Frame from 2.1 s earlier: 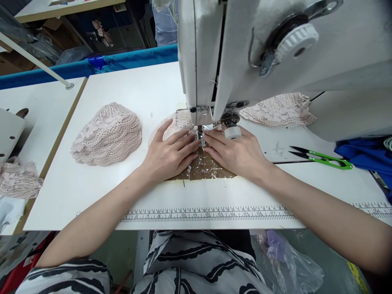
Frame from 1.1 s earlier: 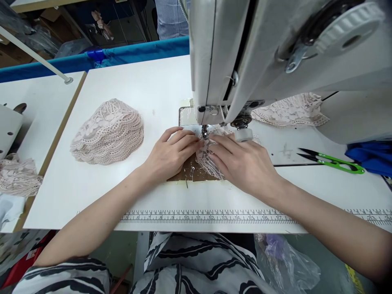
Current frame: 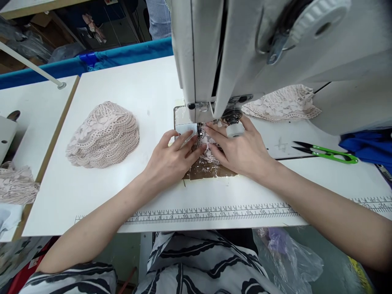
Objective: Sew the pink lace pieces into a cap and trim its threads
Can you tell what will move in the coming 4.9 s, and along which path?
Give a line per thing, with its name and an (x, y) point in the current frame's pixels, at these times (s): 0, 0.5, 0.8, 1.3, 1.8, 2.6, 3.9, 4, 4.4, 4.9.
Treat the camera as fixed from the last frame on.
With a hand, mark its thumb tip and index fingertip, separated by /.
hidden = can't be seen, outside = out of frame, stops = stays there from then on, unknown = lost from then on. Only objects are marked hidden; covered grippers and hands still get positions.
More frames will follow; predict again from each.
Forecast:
pink lace piece: (209, 148) (213, 141) (210, 135) (208, 134) (208, 134) (207, 132) (207, 129) (206, 129) (207, 129) (203, 130)
left hand: (190, 152)/(205, 145) (190, 150)/(204, 142) (196, 151)/(203, 145) (197, 154)/(203, 147) (196, 150)/(202, 143) (196, 150)/(201, 142) (196, 147)/(198, 137) (195, 147)/(198, 137) (196, 145)/(200, 134) (194, 143)/(197, 132)
right hand: (210, 142)/(206, 137) (206, 154)/(206, 143) (214, 148)/(207, 151) (213, 151)/(204, 154) (213, 147)/(203, 150) (210, 148)/(204, 144) (208, 151)/(203, 142) (208, 150)/(203, 142) (207, 149)/(201, 140) (210, 143)/(204, 134)

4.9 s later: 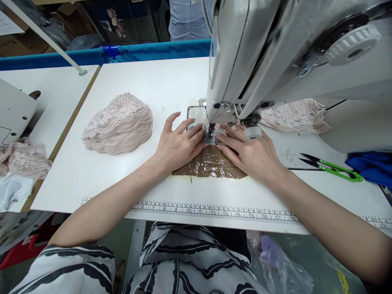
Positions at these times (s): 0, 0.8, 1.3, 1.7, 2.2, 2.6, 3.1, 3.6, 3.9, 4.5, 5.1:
pink lace piece: (219, 130) (200, 163) (179, 197) (153, 177) (112, 109) (125, 118) (115, 120) (118, 118) stops
pink lace piece: (295, 116) (295, 116) (295, 116) (295, 116) (295, 116) (295, 116) (295, 116) (287, 110) (287, 121) (219, 198) (217, 190)
left hand: (205, 142)/(209, 132) (196, 141)/(185, 153) (155, 197)/(169, 171) (137, 183)/(148, 175) (94, 101)/(99, 90) (100, 112)/(108, 99) (126, 92)/(130, 95) (127, 86)/(130, 86) (156, 120)/(157, 119) (214, 169)/(206, 168) (214, 167)/(210, 152)
right hand: (220, 144)/(216, 135) (209, 169)/(205, 165) (191, 165)/(175, 170) (151, 164)/(152, 163) (128, 106)/(116, 88) (147, 112)/(138, 98) (212, 159)/(196, 152) (283, 121)/(283, 123) (272, 140)/(263, 143) (258, 145)/(250, 138) (221, 175)/(222, 169)

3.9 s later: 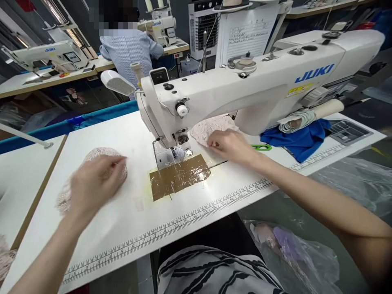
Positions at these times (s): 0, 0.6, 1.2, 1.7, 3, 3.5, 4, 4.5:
pink lace piece: (210, 132) (189, 200) (184, 194) (179, 189) (174, 190) (176, 191) stops
left hand: (126, 162)/(127, 161) (183, 181)/(178, 183) (183, 180)/(176, 170) (175, 174)/(176, 172) (176, 178)/(180, 173) (178, 182)/(182, 178) (176, 183)/(181, 181) (182, 185)/(183, 188)
right hand: (212, 145)/(209, 149) (205, 152)/(201, 149) (186, 183)/(189, 178) (178, 172)/(177, 171) (188, 183)/(185, 193) (192, 190)/(186, 197) (192, 194)/(188, 197) (190, 187)/(186, 193)

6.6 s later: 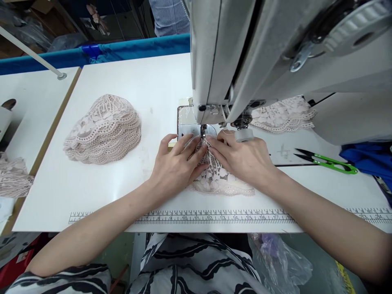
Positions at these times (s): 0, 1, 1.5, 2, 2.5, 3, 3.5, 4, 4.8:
pink lace piece: (216, 170) (210, 160) (208, 151) (208, 141) (206, 153) (205, 148) (206, 141) (206, 140) (206, 147)
right hand: (213, 146)/(210, 141) (221, 179)/(222, 177) (222, 156)/(220, 156) (224, 140)/(216, 144) (222, 158)/(213, 162) (220, 155)/(213, 157) (221, 143)/(211, 145) (217, 143)/(210, 143) (219, 157)/(208, 158)

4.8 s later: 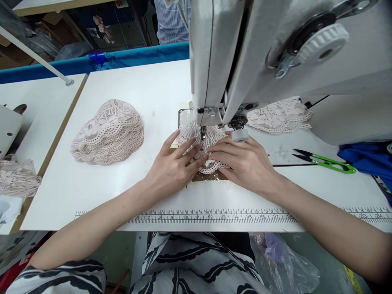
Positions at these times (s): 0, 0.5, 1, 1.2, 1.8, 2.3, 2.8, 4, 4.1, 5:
pink lace piece: (206, 148) (206, 144) (205, 137) (204, 135) (205, 138) (205, 136) (202, 131) (200, 131) (200, 131) (190, 125)
left hand: (198, 165)/(207, 157) (196, 155)/(209, 151) (199, 154)/(207, 146) (202, 146)/(202, 145) (202, 159)/(207, 152) (202, 160)/(207, 150) (200, 156)/(206, 145) (198, 154)/(205, 145) (199, 154)/(205, 145) (196, 149)/(193, 136)
right hand: (219, 157)/(208, 158) (220, 151)/(207, 150) (215, 147)/(206, 150) (212, 142)/(208, 143) (213, 151)/(208, 152) (214, 150)/(209, 150) (210, 149)/(208, 143) (210, 150)/(206, 143) (210, 149)/(206, 142) (214, 145)/(206, 139)

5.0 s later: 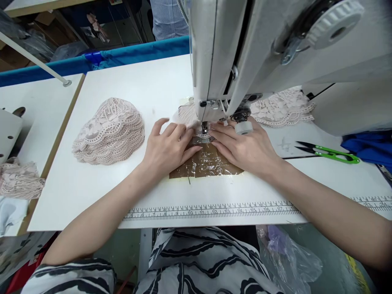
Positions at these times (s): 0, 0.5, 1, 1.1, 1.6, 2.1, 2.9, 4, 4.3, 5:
pink lace piece: (191, 121) (201, 153) (207, 157) (207, 157) (209, 158) (209, 156) (206, 144) (205, 144) (205, 144) (204, 136)
left hand: (198, 145)/(195, 132) (196, 143)/(200, 140) (200, 151)/(206, 140) (201, 152)/(206, 140) (202, 153)/(206, 139) (202, 153)/(206, 138) (201, 156)/(203, 155) (195, 152)/(205, 143) (195, 156)/(206, 148) (197, 155)/(207, 148)
right hand: (216, 140)/(207, 135) (220, 145)/(209, 149) (223, 143)/(212, 139) (223, 143)/(211, 136) (222, 142)/(210, 134) (222, 140)/(211, 131) (208, 174)/(208, 147) (218, 149)/(208, 150) (218, 151)/(207, 151) (216, 149)/(208, 147)

